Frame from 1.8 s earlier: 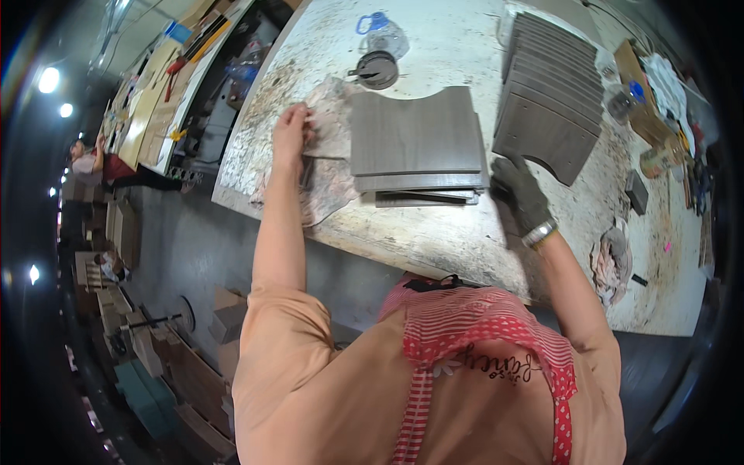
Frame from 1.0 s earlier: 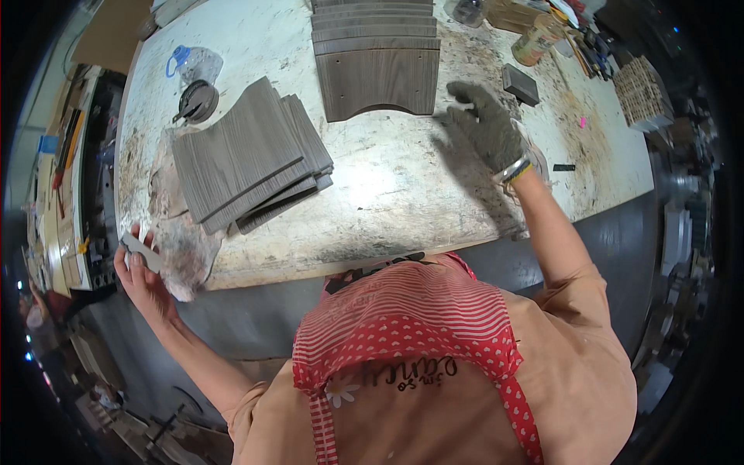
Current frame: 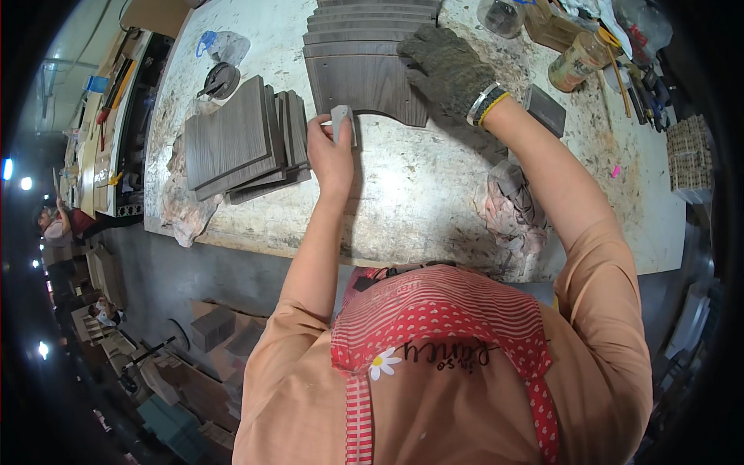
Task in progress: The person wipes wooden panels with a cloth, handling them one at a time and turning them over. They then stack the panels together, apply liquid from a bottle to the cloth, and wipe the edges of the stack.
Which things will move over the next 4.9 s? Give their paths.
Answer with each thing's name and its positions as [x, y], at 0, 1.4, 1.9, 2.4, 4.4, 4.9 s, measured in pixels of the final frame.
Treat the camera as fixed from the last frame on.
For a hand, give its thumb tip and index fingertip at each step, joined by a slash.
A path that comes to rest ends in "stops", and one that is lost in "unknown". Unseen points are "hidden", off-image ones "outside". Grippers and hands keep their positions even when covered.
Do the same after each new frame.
small gray sanding block: [342, 123] [363, 131] [346, 128] [365, 132] [182, 181] [182, 181]
crumpled stained white cloth: [511, 207] [511, 207] [511, 207] [511, 207] [484, 202] [419, 140]
left hand: [347, 119]/[331, 117] [374, 133]/[354, 124] [360, 130]/[339, 124] [371, 133]/[348, 127] [373, 125]/[386, 93] [370, 70]/[397, 40]
right hand: [411, 67]/[403, 41] [406, 71]/[398, 47] [408, 69]/[397, 48] [408, 68]/[400, 46] [495, 178]/[508, 162] [404, 136]/[406, 106]

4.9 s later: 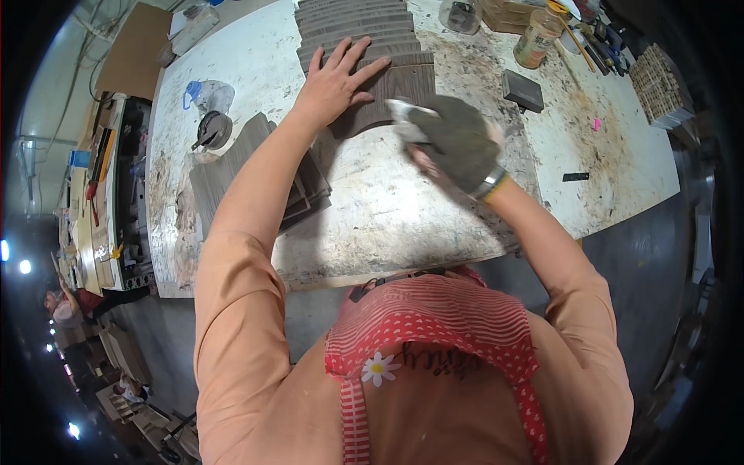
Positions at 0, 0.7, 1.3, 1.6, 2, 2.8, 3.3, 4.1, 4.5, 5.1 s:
crumpled stained white cloth: [432, 139] [394, 134] [483, 154] [505, 167] stops
gray notched wooden panel: [227, 172] [227, 172] [227, 172] [227, 172] [240, 181] [295, 214] [314, 231] [319, 239] [318, 252] [365, 91]
left hand: [364, 89]/[384, 56] [374, 87]/[393, 55] [376, 84]/[397, 53] [303, 62]/[306, 28] [206, 202]/[224, 191] [263, 229]/[274, 216] [251, 252]/[231, 207] [297, 302]/[286, 256] [289, 307]/[278, 274] [293, 66]/[309, 78]
right hand: [414, 141]/[410, 114] [381, 140]/[377, 124] [470, 131]/[478, 117] [451, 143]/[457, 113] [299, 134]/[319, 116] [330, 171]/[338, 165] [396, 206]/[369, 174] [394, 252]/[356, 227] [395, 259]/[360, 238] [417, 51]/[430, 65]

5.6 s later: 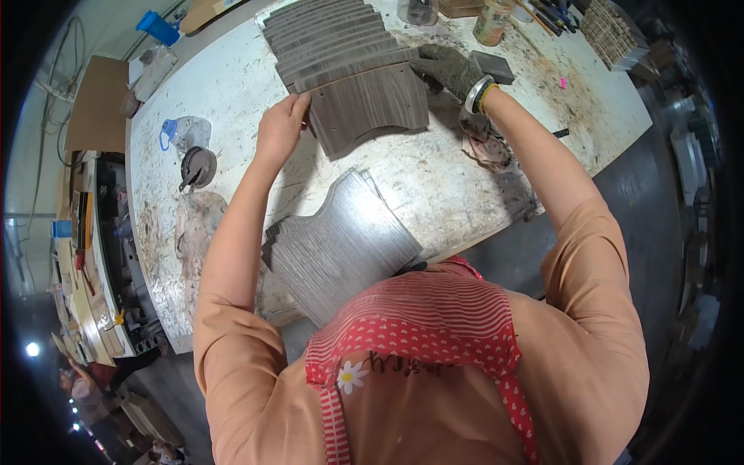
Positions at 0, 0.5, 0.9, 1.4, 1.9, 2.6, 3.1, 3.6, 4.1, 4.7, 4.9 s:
crumpled stained white cloth: [491, 148] [491, 148] [491, 148] [491, 148] [491, 148] [499, 124] [381, 85] [427, 103] [422, 106] stops
gray notched wooden panel: [363, 102] [364, 108] [364, 108] [366, 107] [362, 108] [369, 105] [350, 116] [366, 107] stops
left hand: [307, 92]/[306, 108] [310, 99]/[309, 124] [309, 102]/[311, 126] [311, 101]/[312, 122] [308, 105]/[301, 124] [316, 99]/[311, 118] [325, 104]/[307, 109] [337, 85]/[311, 67] [336, 87]/[317, 74] stops
right hand: [410, 61]/[412, 63] [418, 108]/[420, 103] [419, 103]/[422, 115] [418, 107]/[421, 109] [452, 107]/[461, 80] [496, 117]/[493, 101] [373, 86]/[364, 72] [401, 77]/[426, 59] stops

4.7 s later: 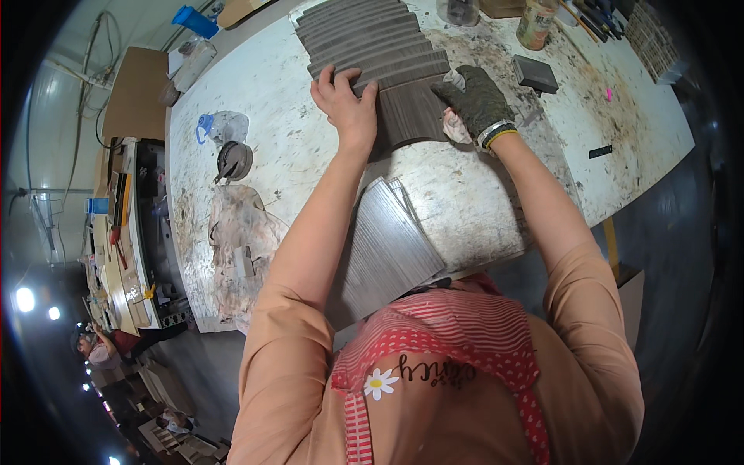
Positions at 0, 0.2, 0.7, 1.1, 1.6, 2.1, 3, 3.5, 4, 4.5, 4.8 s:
crumpled stained white cloth: [458, 115] [458, 116] [456, 114] [460, 115] [459, 115] [458, 111] [427, 67] [479, 95] [506, 148] stops
gray notched wooden panel: [382, 250] [382, 250] [382, 250] [382, 250] [382, 250] [382, 250] [382, 250] [382, 250] [376, 250] [368, 256] [375, 229]
left hand: [374, 85]/[356, 71] [374, 88]/[355, 73] [367, 84]/[357, 74] [373, 84]/[356, 80] [372, 84]/[369, 77] [368, 83]/[364, 74] [375, 128]/[338, 97] [362, 125]/[324, 95] [347, 322]/[350, 282] [339, 310]/[350, 296] [319, 268]/[323, 244]
right hand: [436, 87]/[460, 67] [437, 85]/[461, 66] [435, 85]/[457, 68] [436, 87]/[459, 69] [436, 86]/[459, 69] [437, 86]/[457, 70] [402, 87]/[403, 74] [462, 72]/[464, 62] [438, 225]/[416, 194] [455, 264]/[422, 231] [452, 235]/[436, 197]

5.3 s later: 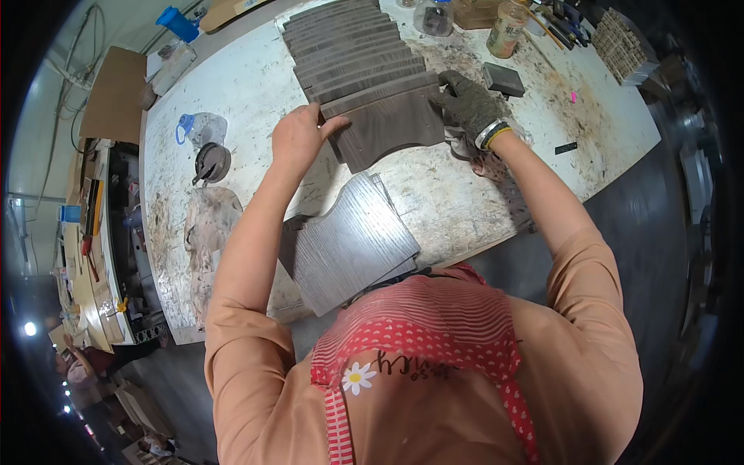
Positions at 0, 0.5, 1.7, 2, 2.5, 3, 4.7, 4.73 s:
crumpled stained white cloth: [474, 149] [474, 149] [474, 149] [474, 149] [341, 247] [418, 195] [480, 172] [479, 172]
gray notched wooden panel: [352, 244] [352, 244] [379, 225] [378, 231] [374, 234] [366, 236] [388, 126] [388, 126]
left hand: [346, 115]/[315, 122] [311, 292]/[301, 239] [340, 258]/[309, 210] [358, 269]/[313, 207] [355, 282]/[311, 225] [348, 276]/[316, 219] [339, 219]/[336, 173] [343, 242]/[339, 193]
right hand: [432, 93]/[440, 79] [422, 195]/[418, 177] [451, 234]/[442, 223] [489, 135]/[503, 102] [357, 260]/[340, 244] [436, 210]/[428, 183] [486, 180]/[496, 159] [486, 180]/[496, 159]

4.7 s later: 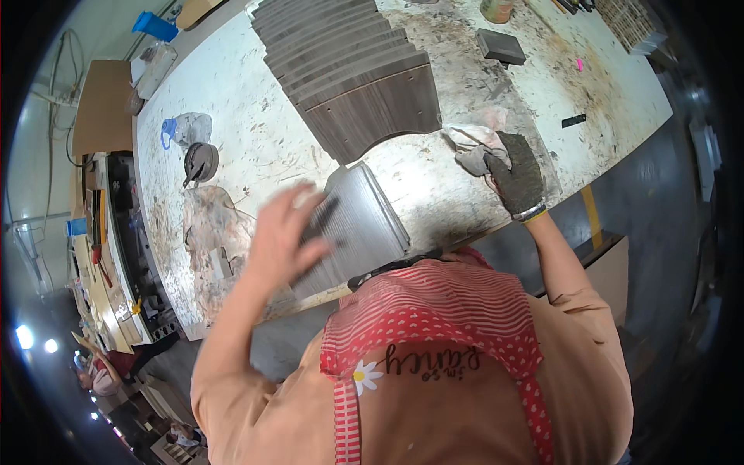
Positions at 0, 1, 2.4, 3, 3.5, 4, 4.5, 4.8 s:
crumpled stained white cloth: [480, 149] [341, 247] [468, 163] [379, 126] [468, 184] [436, 216] [480, 126] [438, 95]
gray notched wooden panel: [345, 231] [337, 227] [366, 114] [367, 122] stops
gray notched wooden panel: hidden hidden [343, 231] [343, 231] [343, 231] [328, 241] [336, 276] [336, 276]
left hand: [331, 237]/[321, 187] [331, 284]/[298, 234] [319, 115]/[318, 104] [336, 105]/[320, 72] [240, 201]/[230, 187] [325, 280]/[283, 236] [373, 120]/[316, 98] [346, 101]/[303, 85]
right hand: [488, 158]/[498, 135] [373, 251]/[357, 238] [477, 152]/[479, 131] [390, 151]/[377, 125] [474, 169]/[473, 157] [442, 198]/[434, 179] [461, 98]/[460, 75] [424, 63]/[421, 60]

